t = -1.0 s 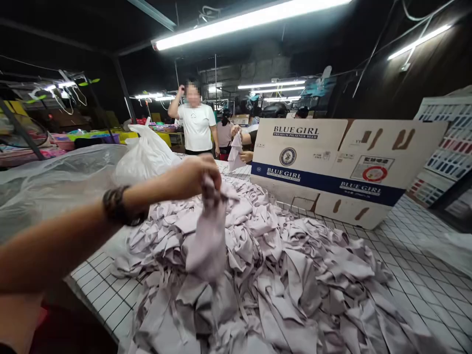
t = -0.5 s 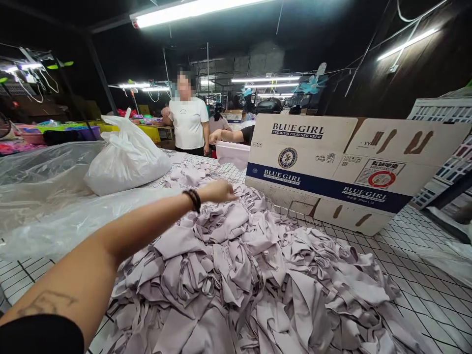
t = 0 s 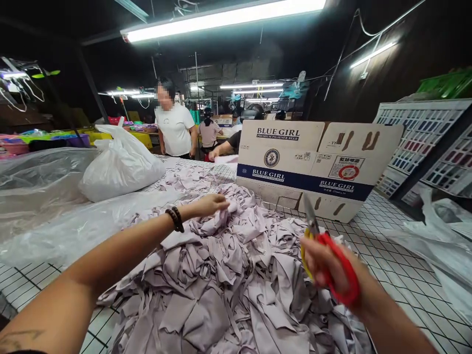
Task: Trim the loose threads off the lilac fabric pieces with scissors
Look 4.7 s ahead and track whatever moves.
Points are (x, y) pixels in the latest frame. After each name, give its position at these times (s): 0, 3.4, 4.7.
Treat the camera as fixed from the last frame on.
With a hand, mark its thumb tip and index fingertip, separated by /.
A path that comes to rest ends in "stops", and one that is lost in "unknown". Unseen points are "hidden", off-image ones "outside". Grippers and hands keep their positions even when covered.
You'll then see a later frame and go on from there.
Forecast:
scissors with red and yellow handles: (321, 248) (314, 351) outside
left hand: (232, 204)/(223, 209) (304, 350)/outside (277, 352)/outside
right hand: (297, 237)/(311, 261) outside/(281, 342) outside

